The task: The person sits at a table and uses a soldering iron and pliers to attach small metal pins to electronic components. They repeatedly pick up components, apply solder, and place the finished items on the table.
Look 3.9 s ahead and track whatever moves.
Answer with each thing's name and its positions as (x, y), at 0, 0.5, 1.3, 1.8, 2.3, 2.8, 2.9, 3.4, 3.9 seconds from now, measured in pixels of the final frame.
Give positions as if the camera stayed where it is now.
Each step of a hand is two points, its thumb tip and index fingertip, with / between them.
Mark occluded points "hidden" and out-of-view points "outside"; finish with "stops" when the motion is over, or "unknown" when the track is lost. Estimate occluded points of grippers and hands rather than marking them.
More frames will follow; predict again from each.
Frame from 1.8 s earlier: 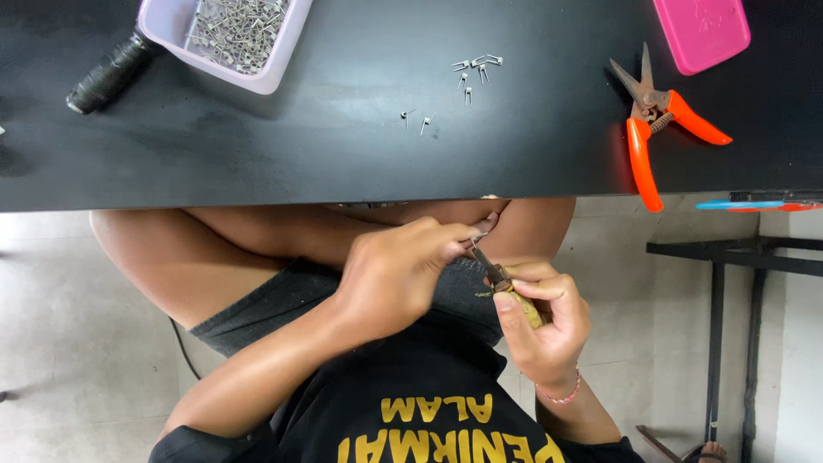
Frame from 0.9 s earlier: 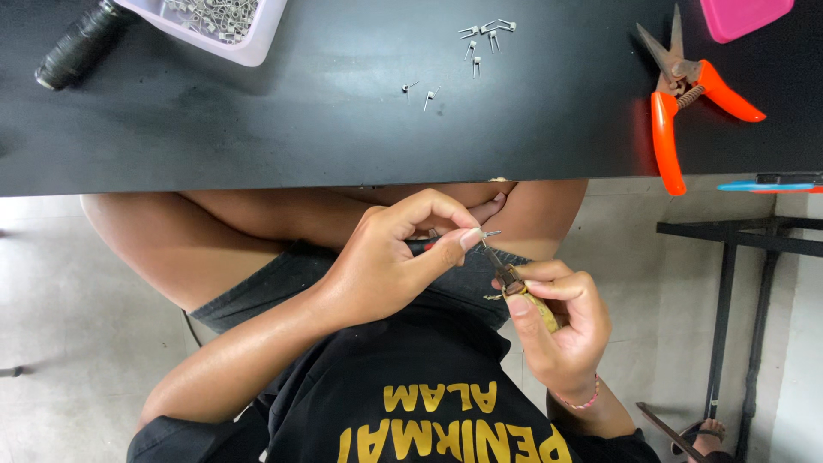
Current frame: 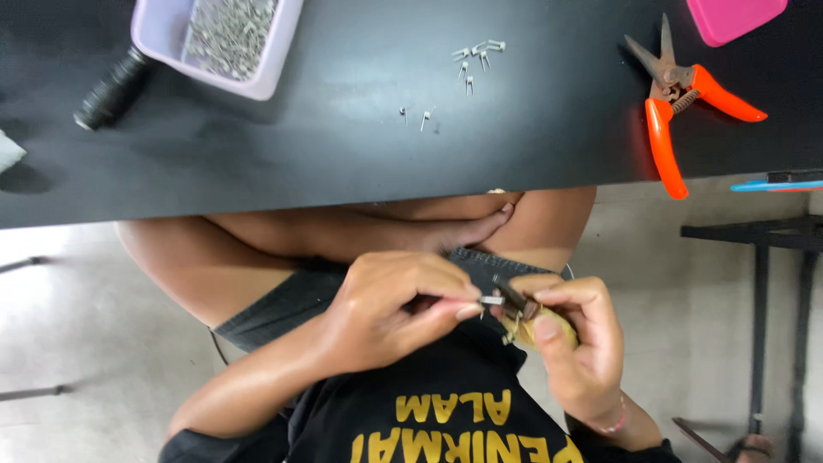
pliers with yellowish wrapped handles: (538, 315) (512, 345) (523, 331) (527, 324) (505, 322) (504, 317) (504, 319) (509, 315) (489, 324)
small red and black screwdriver: (437, 302) (441, 317) (422, 311) (408, 319) (404, 275) (413, 270) (416, 269) (417, 274) (417, 277)
small wire coil with two leads: (489, 301) (451, 332) (457, 324) (462, 338) (471, 271) (477, 261) (480, 261) (483, 261) (479, 275)
left hand: (474, 311)/(472, 296) (438, 320)/(440, 320) (442, 320)/(450, 324) (462, 329)/(456, 347) (457, 271)/(457, 280) (464, 259)/(464, 268) (464, 260)/(467, 269) (467, 264)/(469, 267) (466, 271)/(458, 286)
right hand: (543, 321)/(546, 304) (509, 364)/(523, 347) (515, 350)/(530, 329) (529, 335)/(537, 321) (511, 334)/(522, 319) (505, 327)/(523, 317) (507, 330)/(522, 315) (511, 327)/(529, 316) (518, 319)/(518, 310)

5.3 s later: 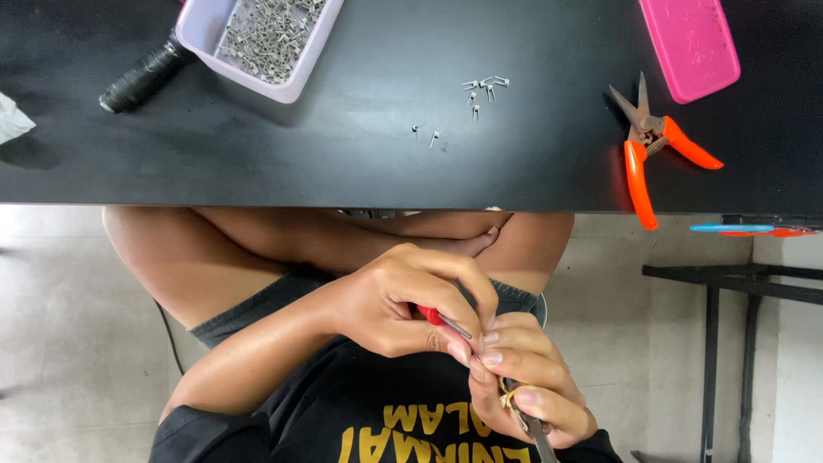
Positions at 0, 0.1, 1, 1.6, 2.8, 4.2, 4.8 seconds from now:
pliers with yellowish wrapped handles: (521, 409) (525, 411) (525, 365) (508, 362) (495, 302) stops
small red and black screwdriver: (430, 314) (428, 310) (435, 306) (424, 311) (459, 232) (485, 210) (471, 200)
orange-handled snips: (649, 140) (649, 140) (649, 140) (649, 140) (666, 157) (534, 261) (609, 227)
small wire coil with two leads: (474, 349) (473, 355) (472, 339) hidden hidden (544, 202) (505, 184)
left hand: (467, 352)/(476, 345) (468, 348)/(475, 343) (463, 348)/(488, 336) (458, 342)/(470, 345) (510, 222)/(510, 222) (531, 192)/(529, 209) (517, 201)/(516, 214)
right hand: (482, 367)/(521, 393) (478, 377)/(522, 394) (482, 355)/(503, 346) (455, 361)/(482, 348) (652, 157)/(700, 108) (527, 282)/(555, 238) (604, 243)/(647, 201)

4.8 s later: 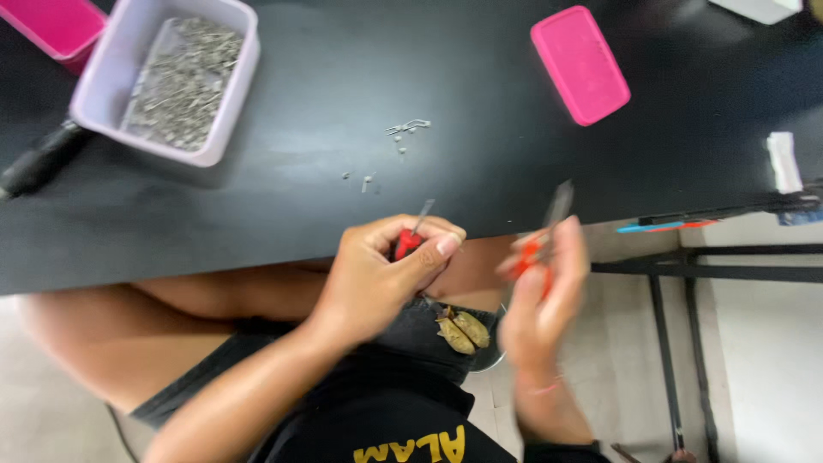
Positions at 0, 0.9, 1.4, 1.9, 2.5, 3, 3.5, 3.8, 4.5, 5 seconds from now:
small red and black screwdriver: (406, 244) (337, 307) (367, 345) (369, 350) (352, 311) (361, 314) (379, 335) (381, 337) (375, 299) (358, 302)
orange-handled snips: (538, 252) (565, 161) stops
small wire coil with two leads: (437, 224) (388, 206) (386, 206) (405, 151) stops
small wire coil with two leads: (366, 180) (366, 180) (366, 180) (366, 180) hidden hidden (443, 318) (445, 322) (419, 291) (415, 280)
left hand: (449, 241)/(451, 253) (376, 297)/(387, 282) (398, 356)/(407, 345) (401, 360)/(408, 349) (388, 289)/(386, 285) (398, 300)/(398, 295) (398, 335)/(404, 329) (404, 339)/(409, 330) (406, 282)/(416, 304) (395, 281)/(406, 291)
right hand: (535, 268)/(565, 224) (429, 236)/(419, 230) (404, 235)/(388, 219) (387, 196)/(385, 182) (405, 271)/(398, 271) (415, 304)/(401, 308) (448, 318)/(436, 314) (453, 323)/(442, 318) (439, 340)/(442, 305) (461, 336)/(469, 317)

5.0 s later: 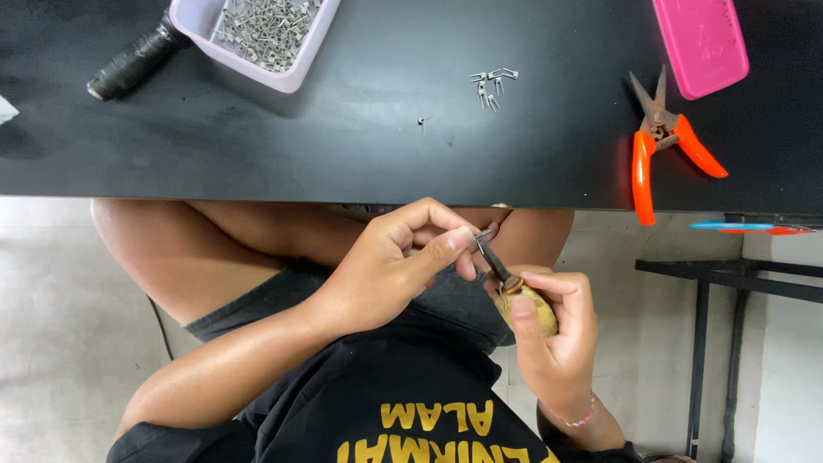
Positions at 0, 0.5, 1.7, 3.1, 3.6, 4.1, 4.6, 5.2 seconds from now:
pliers with yellowish wrapped handles: (517, 293) (507, 290) (497, 300) (497, 294) (507, 301) (507, 299) (509, 301) (515, 304)
small red and black screwdriver: (422, 250) (415, 246) (408, 261) (413, 264) (469, 230) (468, 231) (458, 238) (479, 254)
left hand: (465, 233)/(472, 246) (463, 233)/(470, 236) (452, 249)/(463, 238) (454, 243)/(473, 243) (449, 224)/(474, 215) (472, 230)/(467, 216) (447, 239)/(464, 229) (479, 266)/(482, 241)
right hand: (519, 302)/(527, 285) (507, 300)/(518, 291) (504, 310)/(515, 296) (504, 306)/(514, 298) (498, 307)/(518, 304) (499, 307)/(520, 305) (501, 310)/(522, 308) (515, 312)/(533, 305)

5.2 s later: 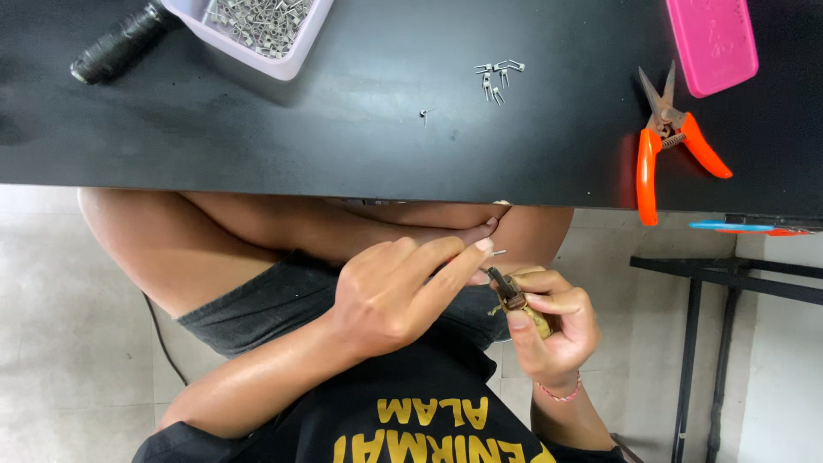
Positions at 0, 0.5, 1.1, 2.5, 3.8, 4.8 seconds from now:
pliers with yellowish wrapped handles: (517, 306) (517, 295) (514, 299) (516, 304) (521, 327) (526, 345)
small red and black screwdriver: (482, 256) (427, 264) (464, 255) (474, 253) (444, 278) (474, 309)
small wire coil with two leads: (478, 239) (484, 243) (481, 252) (486, 249) (489, 267) (473, 325)
left hand: (482, 268)/(485, 243) (468, 247)/(469, 213) (457, 244)/(482, 258) (465, 247)/(488, 243) (480, 273)/(476, 267) (471, 311)/(468, 312)
right hand: (517, 313)/(535, 307) (508, 298)/(524, 294) (506, 301)/(523, 298) (510, 304)/(525, 303) (525, 334)/(535, 326) (518, 365)/(533, 354)

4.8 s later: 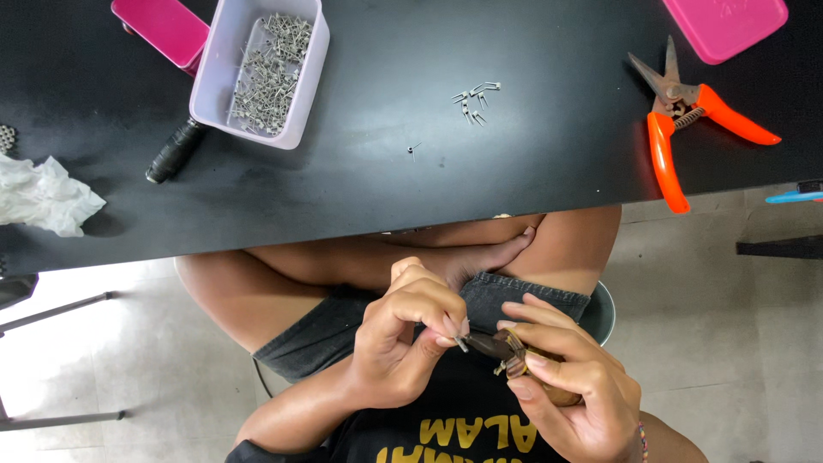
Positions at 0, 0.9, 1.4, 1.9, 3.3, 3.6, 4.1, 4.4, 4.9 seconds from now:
pliers with yellowish wrapped handles: (527, 360) (533, 347) (541, 339) (526, 347) (528, 336) (526, 336) (532, 336) (521, 351) (552, 398)
small red and black screwdriver: (450, 329) (433, 319) (421, 338) (420, 300) (435, 288) (439, 290) (445, 297) (433, 303) (444, 343)
small wire coil with two leads: (462, 343) (465, 337) (473, 357) (493, 299) (503, 279) (502, 278) (509, 285) (507, 303) (486, 391)
left hand: (445, 331)/(447, 332) (452, 329)/(461, 334) (472, 348)/(468, 365) (473, 293)/(472, 308) (483, 278)/(487, 285) (486, 274)/(487, 288) (491, 287)/(486, 296) (483, 300)/(478, 306) (479, 393)/(495, 348)
right hand: (522, 381)/(534, 369) (532, 367)/(545, 347) (542, 350)/(554, 337) (533, 359)/(548, 350) (533, 349)/(552, 337) (526, 350)/(549, 341) (534, 351)/(558, 339) (546, 357)/(557, 343) (519, 407)/(565, 392)

